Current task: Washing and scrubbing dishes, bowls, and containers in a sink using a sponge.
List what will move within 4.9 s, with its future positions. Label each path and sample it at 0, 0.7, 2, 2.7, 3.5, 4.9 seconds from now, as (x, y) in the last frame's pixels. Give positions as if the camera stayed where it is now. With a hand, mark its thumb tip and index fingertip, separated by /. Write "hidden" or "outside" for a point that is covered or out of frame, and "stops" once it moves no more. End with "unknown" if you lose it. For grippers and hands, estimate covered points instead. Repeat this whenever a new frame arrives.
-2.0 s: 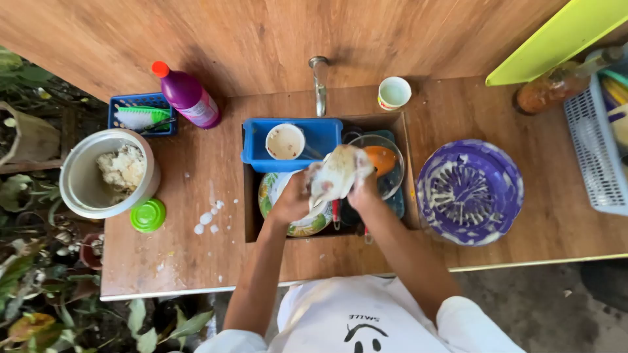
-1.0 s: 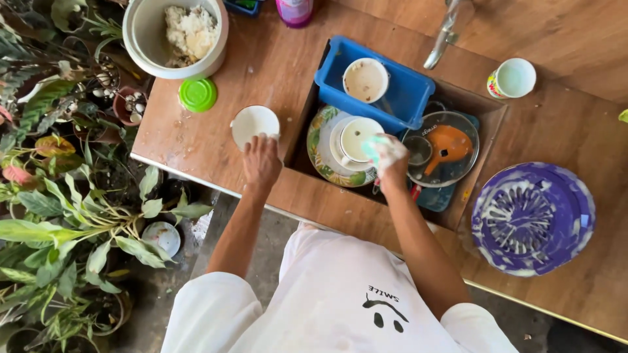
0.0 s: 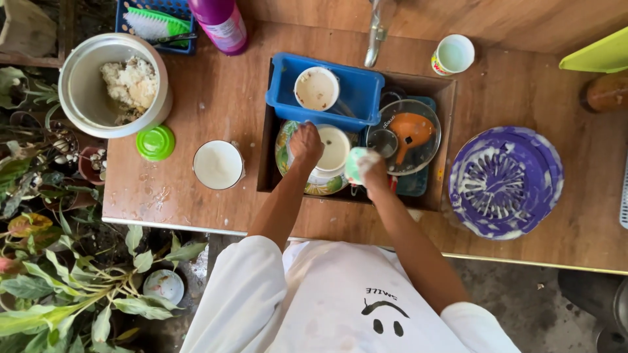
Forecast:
green soapy sponge: (357, 164) (347, 160) (342, 146) (358, 142) (363, 144) (339, 168)
cream white bowl: (330, 149) (330, 146) (343, 144) (349, 145) (354, 148) (363, 146)
left hand: (315, 142)/(310, 131) (321, 142)/(313, 131) (323, 134)/(326, 127) (337, 138)/(340, 128) (346, 134)/(347, 128) (334, 131)/(353, 133)
right hand: (362, 160)/(362, 147) (344, 158)/(346, 149) (346, 180)/(343, 161) (363, 169)/(352, 153) (359, 185)/(364, 167) (335, 172)/(337, 147)

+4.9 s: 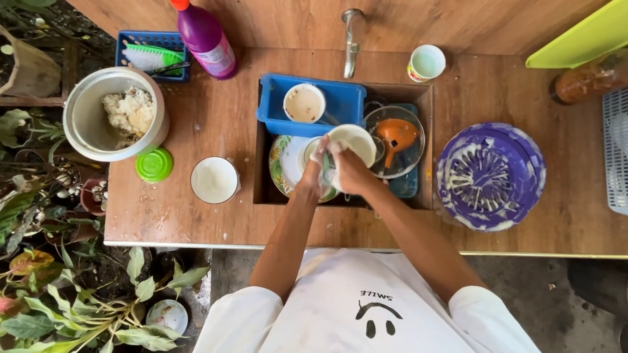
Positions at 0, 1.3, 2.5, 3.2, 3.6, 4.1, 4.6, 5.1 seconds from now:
green soapy sponge: (331, 171) (340, 151) (369, 139) (326, 162) (355, 133) (273, 191) (326, 175) (353, 163)
cream white bowl: (350, 147) (339, 150) (345, 153) (332, 145) (330, 152) (233, 182) (208, 176) (211, 178)
left hand: (322, 136)/(341, 138) (320, 129)/(329, 137) (343, 162)/(347, 150) (312, 135)/(326, 132) (319, 168)/(317, 150) (253, 198)/(248, 186) (241, 184)/(229, 171) (311, 162)/(303, 154)
right hand: (327, 174)/(327, 151) (345, 174)/(339, 168) (360, 140)/(370, 149) (322, 161)/(329, 135) (352, 126)/(349, 121) (278, 186)/(268, 173) (334, 171)/(322, 159) (352, 156)/(347, 151)

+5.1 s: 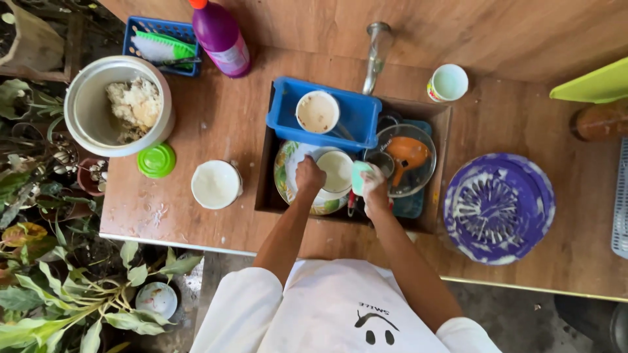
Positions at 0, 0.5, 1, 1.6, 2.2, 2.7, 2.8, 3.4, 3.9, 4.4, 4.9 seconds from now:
green soapy sponge: (361, 177) (376, 178) (366, 170) (373, 160) (333, 170) (343, 160) (341, 168) (348, 159) (352, 162) (339, 166) (343, 175)
white bowl with brown rim: (335, 170) (334, 170) (340, 160) (334, 150) (339, 154) (344, 159) (345, 160) (347, 159) (344, 162) (342, 156) (357, 158)
left hand: (317, 169)/(310, 160) (316, 161)/(318, 158) (327, 154)/(327, 138) (317, 155)/(318, 130) (321, 150)/(326, 134) (328, 154)/(332, 138) (327, 153)/(335, 138) (326, 157)/(336, 138) (323, 154)/(334, 141) (323, 151)/(329, 135) (332, 143)/(345, 134)
right hand: (362, 170)/(357, 164) (385, 169)/(380, 163) (368, 161)/(362, 153) (371, 163)/(372, 151) (319, 193)/(329, 189) (350, 200)/(360, 191) (343, 198)/(347, 197) (365, 188)/(365, 188) (356, 193)/(357, 190) (345, 191)/(347, 190) (344, 190)/(345, 185)

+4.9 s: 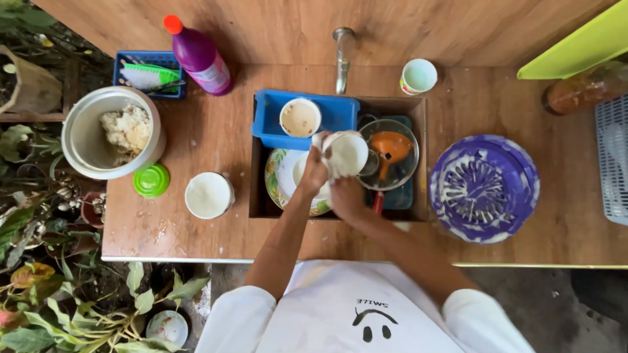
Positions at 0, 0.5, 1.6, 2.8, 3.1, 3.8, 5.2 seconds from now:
green soapy sponge: (336, 175) (344, 155) (329, 174) (341, 164) (338, 173) (352, 158) (363, 166)
white bowl with brown rim: (344, 153) (341, 152) (331, 154) (339, 157) (340, 160) (348, 160) (350, 165)
left hand: (320, 143)/(331, 134) (315, 140)/(330, 132) (321, 140)/(318, 127) (318, 141)/(331, 147) (319, 144)/(331, 147) (330, 152)/(335, 144) (334, 198)/(333, 188)
right hand: (338, 189)/(338, 183) (348, 177)/(351, 178) (329, 190)/(326, 184) (341, 184)/(342, 181) (347, 187)/(344, 184) (344, 184)/(343, 182) (367, 199)/(363, 194)

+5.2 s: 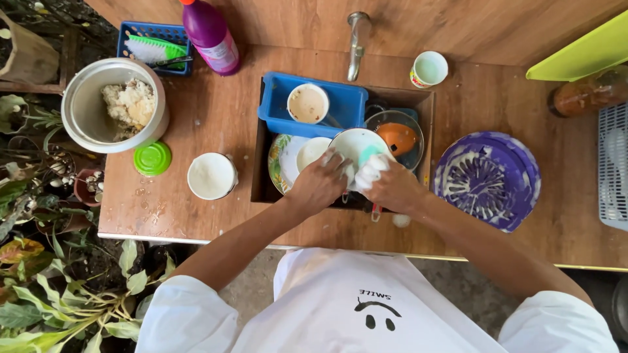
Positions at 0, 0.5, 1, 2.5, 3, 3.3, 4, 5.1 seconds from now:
green soapy sponge: (370, 157) (370, 154) (369, 153) (319, 139) (311, 136) (329, 133) (238, 175) hidden
white bowl with brown rim: (357, 155) (357, 152) (354, 151) (329, 140) (318, 136) (303, 146) (245, 186) (231, 147)
left hand: (339, 188)/(338, 178) (335, 185)/(334, 178) (338, 182)/(340, 173) (314, 158)/(316, 139) (289, 135)/(299, 126) (271, 154)/(281, 139) (266, 216)/(254, 202) (225, 198)/(200, 185)
right hand: (372, 190)/(368, 185) (370, 185)/(365, 178) (366, 184)/(355, 173) (313, 153)/(304, 144) (312, 174)/(296, 155) (324, 142)/(324, 118) (235, 175)/(234, 169) (227, 173)/(210, 133)

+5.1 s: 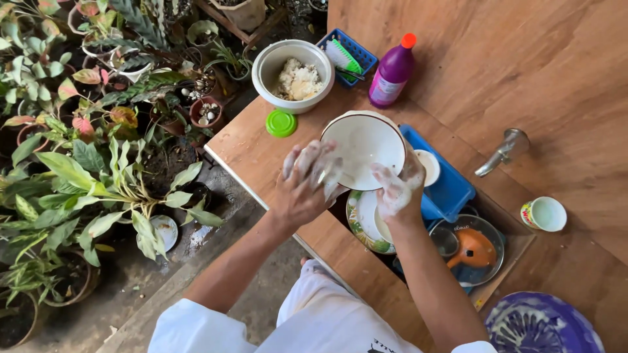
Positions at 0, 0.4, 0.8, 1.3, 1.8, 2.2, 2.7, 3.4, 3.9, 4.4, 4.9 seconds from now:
green soapy sponge: hidden hidden (421, 116) (368, 154) (345, 171) (383, 175) (406, 215) (411, 242) (420, 238) (428, 211) (408, 224)
white bowl with brown rim: (363, 151) (374, 154) (399, 163) (377, 148) (309, 154) (306, 152) (311, 156) stops
plain white bowl: (391, 222) (391, 222) (391, 222) (391, 222) (391, 222) (391, 222) (402, 208) (409, 205) (420, 197) (435, 203) (428, 205)
left hand: (345, 183)/(343, 160) (351, 178)/(372, 144) (368, 187)/(388, 161) (362, 178)/(373, 152) (294, 178)/(303, 173) (294, 171)/(294, 170) (375, 213)/(368, 199) (375, 206)/(372, 206) (381, 198)/(382, 192) (395, 200)/(408, 189) (392, 199)/(406, 189)
right hand: (375, 168)/(384, 133) (392, 175)/(403, 136) (422, 186)/(443, 134) (392, 166)/(411, 125) (348, 159)/(345, 153) (388, 168)/(387, 164) (407, 221)/(407, 207) (419, 251)/(420, 237) (422, 253)/(431, 235) (410, 234)/(419, 220) (391, 243)/(393, 240)

